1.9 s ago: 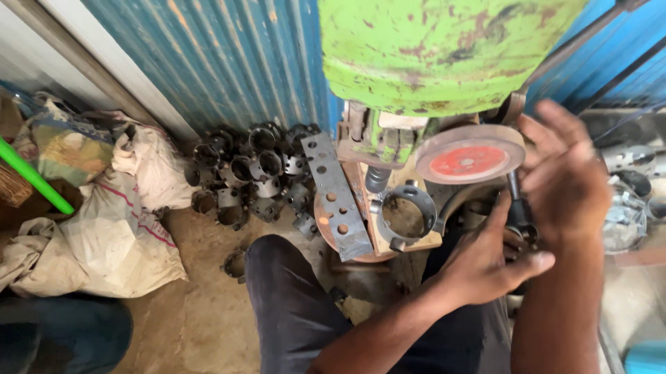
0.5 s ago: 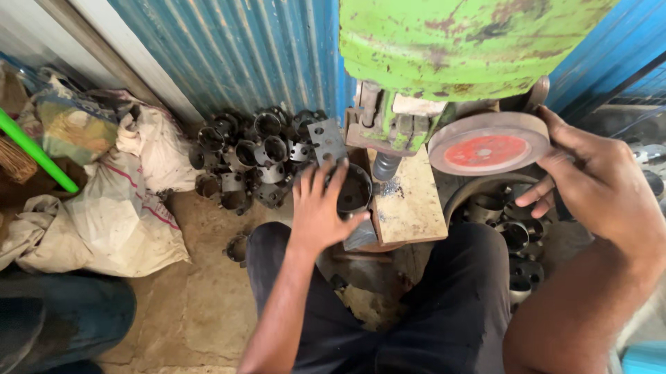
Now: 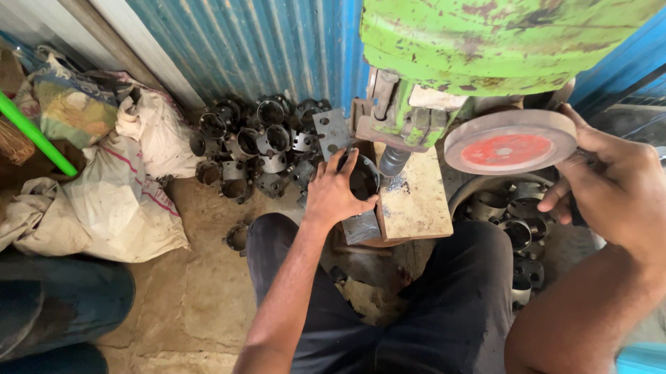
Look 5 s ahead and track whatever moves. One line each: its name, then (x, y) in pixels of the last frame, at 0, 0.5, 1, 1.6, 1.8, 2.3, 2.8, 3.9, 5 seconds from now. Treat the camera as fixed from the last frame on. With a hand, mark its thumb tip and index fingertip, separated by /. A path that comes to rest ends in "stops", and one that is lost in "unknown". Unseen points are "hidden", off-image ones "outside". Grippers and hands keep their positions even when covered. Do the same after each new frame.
drill press feed handle with black knobs: (560, 102) (560, 104) (561, 104) (561, 98) (560, 96) (557, 93) (562, 91) (552, 99) (540, 86)
left hand: (372, 200)/(353, 150) (371, 201)/(354, 151) (373, 200)/(354, 151) (376, 200)/(354, 150) (368, 203)/(339, 147) (361, 201)/(333, 151) (362, 198)/(340, 149) (357, 193)/(336, 151) (335, 173)/(338, 139)
right hand: (557, 150)/(549, 122) (557, 146)/(544, 130) (553, 147)/(535, 137) (540, 150)/(527, 152) (536, 153)/(520, 163) (534, 153)/(515, 152) (554, 156)/(534, 145) (523, 158)/(517, 151) (519, 156)/(509, 139)

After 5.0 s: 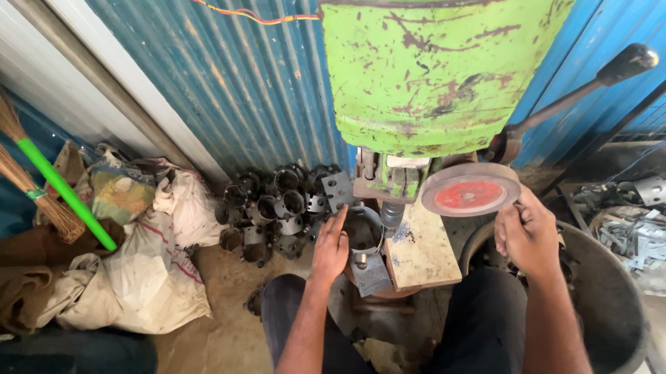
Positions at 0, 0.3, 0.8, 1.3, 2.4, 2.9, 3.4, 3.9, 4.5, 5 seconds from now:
dark metal ring with holes and nuts: (360, 231) (361, 230) (361, 230) (362, 230) (363, 229) (363, 229) (364, 230) (364, 246) (362, 232) (363, 234)
left hand: (345, 230)/(345, 199) (374, 255)/(344, 205) (371, 254)/(347, 206) (369, 258)/(347, 208) (370, 255)/(356, 200) (370, 256)/(355, 200) (370, 258)/(354, 202) (370, 269)/(334, 215) (374, 254)/(342, 211) (373, 255)/(344, 212)
right hand: (505, 201)/(493, 187) (507, 201)/(496, 182) (507, 200)/(494, 187) (507, 200)/(495, 190) (506, 195)/(506, 172) (505, 195)/(506, 170) (518, 214)/(520, 180) (561, 196)/(545, 183) (526, 200)/(511, 163) (523, 202)/(509, 164)

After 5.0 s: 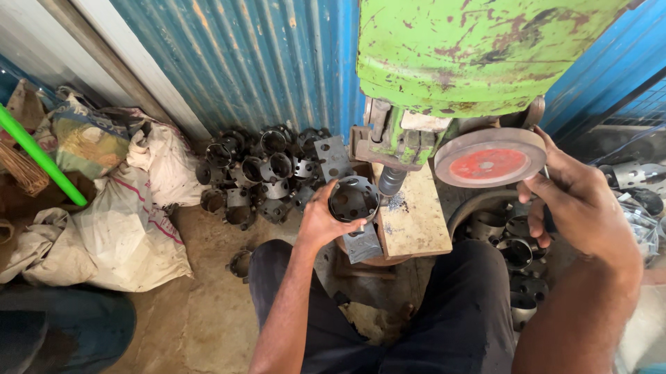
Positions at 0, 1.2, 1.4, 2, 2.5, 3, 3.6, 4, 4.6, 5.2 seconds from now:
drill press feed handle with black knobs: (534, 114) (536, 112) (537, 114) (535, 112) (533, 109) (533, 110) (528, 110) (523, 110) stops
right hand: (528, 176)/(517, 136) (541, 176)/(521, 141) (538, 176)/(524, 144) (515, 174)/(503, 175) (512, 171)/(500, 168) (510, 171)/(499, 168) (509, 172)/(497, 167) (507, 173)/(498, 157) (507, 171)/(500, 150) (505, 171)/(503, 147)

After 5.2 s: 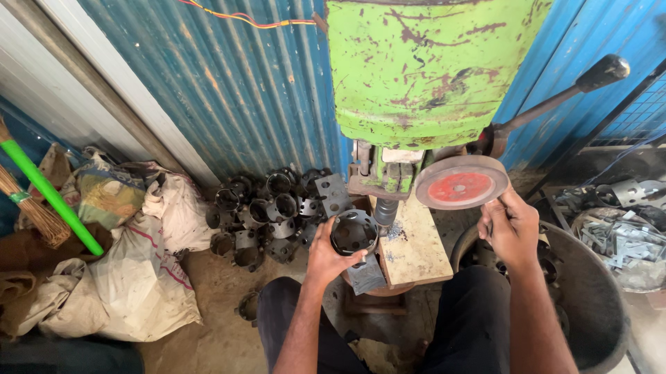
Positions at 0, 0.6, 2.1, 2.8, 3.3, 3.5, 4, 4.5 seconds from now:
left hand: (365, 252)/(336, 215) (364, 252)/(335, 213) (373, 257)/(344, 208) stops
right hand: (490, 197)/(485, 175) (485, 192)/(476, 189) (548, 199)/(533, 169) (537, 212)/(526, 179) (525, 214)/(518, 186) (506, 217)/(505, 189) (497, 201)/(485, 211) (501, 195)/(487, 216)

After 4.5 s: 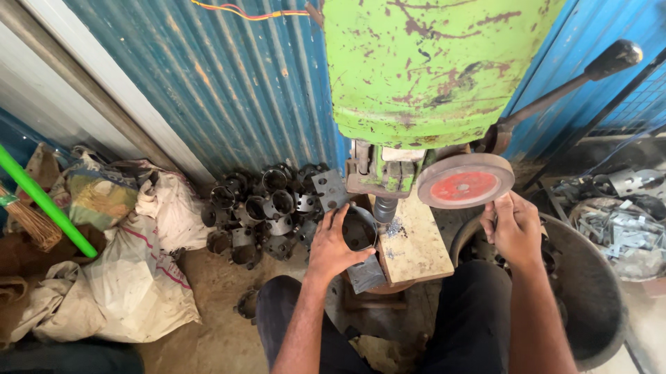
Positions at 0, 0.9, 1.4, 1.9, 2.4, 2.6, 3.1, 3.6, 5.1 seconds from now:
left hand: (371, 253)/(343, 203) (350, 221)/(344, 201) (367, 257)/(342, 203) (367, 254)/(343, 202) (367, 253)/(343, 203) (367, 254)/(343, 203) (372, 251)/(341, 203) (363, 257)/(337, 201) (369, 246)/(334, 204)
right hand: (502, 189)/(488, 210) (502, 191)/(485, 210) (501, 192)/(485, 209) (500, 186)/(483, 204) (499, 186)/(482, 203) (497, 185)/(482, 202) (569, 207)/(584, 158) (578, 172)/(549, 167) (511, 200)/(509, 173)

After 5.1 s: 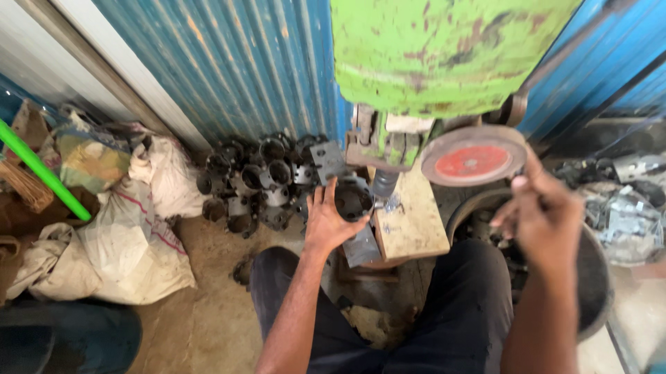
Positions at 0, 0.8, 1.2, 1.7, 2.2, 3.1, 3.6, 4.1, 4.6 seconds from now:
drill press feed handle with black knobs: (516, 108) (512, 109) (511, 110) (509, 109) (512, 111) (508, 109) (502, 109) stops
right hand: (517, 179)/(518, 151) (505, 162)/(492, 180) (503, 165)/(486, 174) (502, 164)/(484, 171) (504, 164)/(491, 155) (505, 166)/(506, 143) (498, 165)/(509, 135) (499, 161)/(505, 133) (483, 166)/(507, 139)

